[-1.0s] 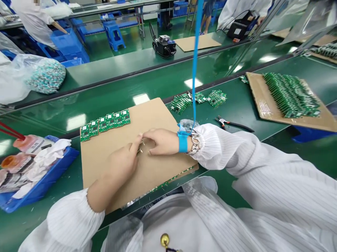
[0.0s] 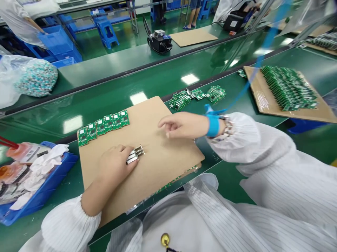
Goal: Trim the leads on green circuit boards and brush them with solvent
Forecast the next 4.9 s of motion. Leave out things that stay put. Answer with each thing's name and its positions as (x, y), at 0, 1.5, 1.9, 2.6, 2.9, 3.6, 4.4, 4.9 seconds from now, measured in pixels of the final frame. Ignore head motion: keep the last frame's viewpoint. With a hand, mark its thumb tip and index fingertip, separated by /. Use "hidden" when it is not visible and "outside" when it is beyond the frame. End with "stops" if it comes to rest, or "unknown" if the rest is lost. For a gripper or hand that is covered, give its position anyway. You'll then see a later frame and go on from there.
black and orange cutting pliers: hidden (263, 123) (243, 164) (239, 168) (234, 163) (224, 151) (222, 132) (230, 130)
small green circuit board: (135, 157) (180, 167) (200, 173) (193, 178) (192, 180) (188, 172) (201, 146) (207, 135)
small green circuit board: (134, 155) (177, 164) (196, 171) (190, 175) (189, 177) (185, 169) (201, 144) (208, 133)
small green circuit board: (133, 152) (175, 164) (191, 168) (187, 172) (186, 174) (183, 166) (200, 142) (208, 131)
left hand: (135, 157)/(133, 152) (182, 166)/(179, 171) (199, 171)/(198, 173) (204, 178)/(193, 176) (198, 181)/(193, 171) (192, 169)/(181, 162) unknown
right hand: (168, 135)/(159, 129) (261, 128)/(235, 134) (250, 172)/(219, 178) (226, 169)/(227, 148) (222, 164)/(225, 145) (218, 155)/(218, 142) (224, 143)/(220, 143) (229, 142)/(223, 139)

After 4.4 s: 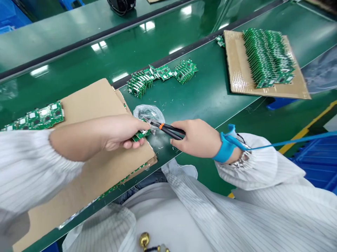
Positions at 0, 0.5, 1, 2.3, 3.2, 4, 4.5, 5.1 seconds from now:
black and orange cutting pliers: (165, 128) (173, 125) (183, 139) (176, 152) (171, 143) (174, 123) (182, 132) (180, 137)
small green circuit board: (135, 150) (148, 132) (145, 153) (139, 178) (145, 164) (154, 138) (143, 150) (141, 167)
small green circuit board: (135, 147) (149, 129) (143, 151) (138, 174) (144, 161) (155, 134) (142, 148) (140, 161)
small green circuit board: (135, 144) (150, 127) (141, 150) (137, 170) (143, 160) (156, 131) (141, 147) (139, 154)
right hand: (174, 139)/(173, 137) (179, 136)/(177, 132) (189, 150)/(185, 123) (184, 144)/(180, 129) (185, 147)/(176, 131) (185, 131)/(183, 131) (193, 141)/(186, 116) (188, 136)/(186, 115)

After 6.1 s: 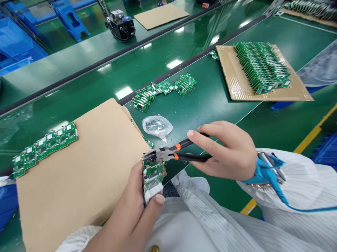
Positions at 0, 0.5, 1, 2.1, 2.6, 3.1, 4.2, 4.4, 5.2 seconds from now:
black and orange cutting pliers: (179, 152) (175, 147) (178, 138) (190, 126) (190, 126) hidden hidden hidden hidden
small green circuit board: (154, 182) (153, 170) (157, 146) (94, 208) (33, 223) (81, 135) (73, 132) stops
small green circuit board: (153, 178) (152, 167) (159, 141) (66, 219) outside outside (2, 228) outside (93, 125)
small green circuit board: (152, 175) (151, 165) (158, 138) (89, 188) (22, 221) (10, 222) (24, 211) (32, 209) (23, 214)
left hand: (159, 183)/(157, 161) (157, 173)/(154, 160) (161, 141)/(163, 145) (99, 201)/(96, 183) (27, 228)/(45, 203) (17, 223)/(31, 205) (26, 218)/(39, 199) (35, 214)/(38, 198) (20, 221)/(39, 200)
right hand: (187, 150)/(182, 136) (184, 152)/(179, 135) (186, 149)/(179, 140) (80, 235)/(104, 192) outside/(35, 224) (81, 139)/(74, 132) (39, 172)/(55, 165) (23, 217)/(30, 215) (83, 121)/(91, 118)

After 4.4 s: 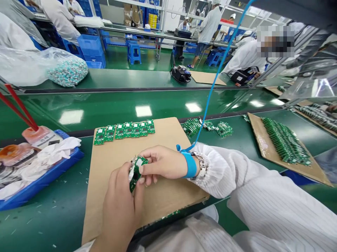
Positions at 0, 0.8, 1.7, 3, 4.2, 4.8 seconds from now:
small green circuit board: (138, 169) (159, 127) stops
small green circuit board: (132, 170) (124, 170) (154, 155) hidden hidden hidden
thin red brush: (22, 106) (22, 106) (22, 106) (22, 106) outside (16, 124)
left hand: (138, 175)/(132, 164) (130, 175)/(129, 166) (152, 177)/(146, 158) (26, 235)/(29, 223) outside outside/(3, 219)
right hand: (135, 172)/(137, 174) (154, 121)/(155, 121) (155, 147)/(155, 146) (76, 166)/(72, 152) outside outside

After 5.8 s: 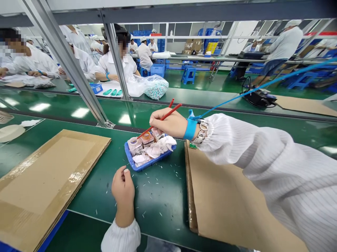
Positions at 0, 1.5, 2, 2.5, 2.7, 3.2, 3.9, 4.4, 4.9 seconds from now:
thin red brush: (160, 121) outside outside outside outside outside outside outside outside
left hand: (126, 169)/(126, 167) (250, 153)/(244, 141) (262, 152)/(251, 137) (264, 152)/(252, 138) (263, 152)/(252, 138) (262, 152)/(252, 138) (263, 153)/(252, 133) (254, 150)/(243, 136) (255, 150)/(244, 137)
right hand: (155, 121)/(158, 128) outside outside outside outside outside outside outside/(336, 164) outside

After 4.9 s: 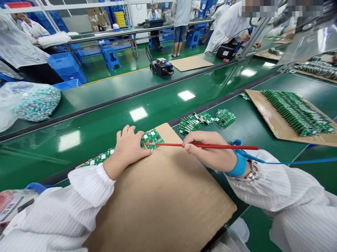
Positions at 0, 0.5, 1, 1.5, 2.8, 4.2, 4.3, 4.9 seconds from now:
thin red brush: (204, 146) (216, 141) (192, 153) (192, 161) (204, 164) (189, 160) (182, 160) (167, 173)
left hand: (152, 149)/(143, 136) (150, 152)/(141, 133) (144, 156)/(136, 139) (145, 154)/(136, 139) (144, 154)/(136, 138) (135, 163)/(127, 140) (131, 164)/(124, 142) (128, 164)/(122, 146)
right hand: (186, 143)/(189, 151) (192, 139)/(194, 147) (177, 150)/(174, 154) (176, 156)/(173, 162) (183, 156)/(179, 164) (165, 156)/(167, 165) (160, 156)/(161, 164) (145, 168)/(146, 176)

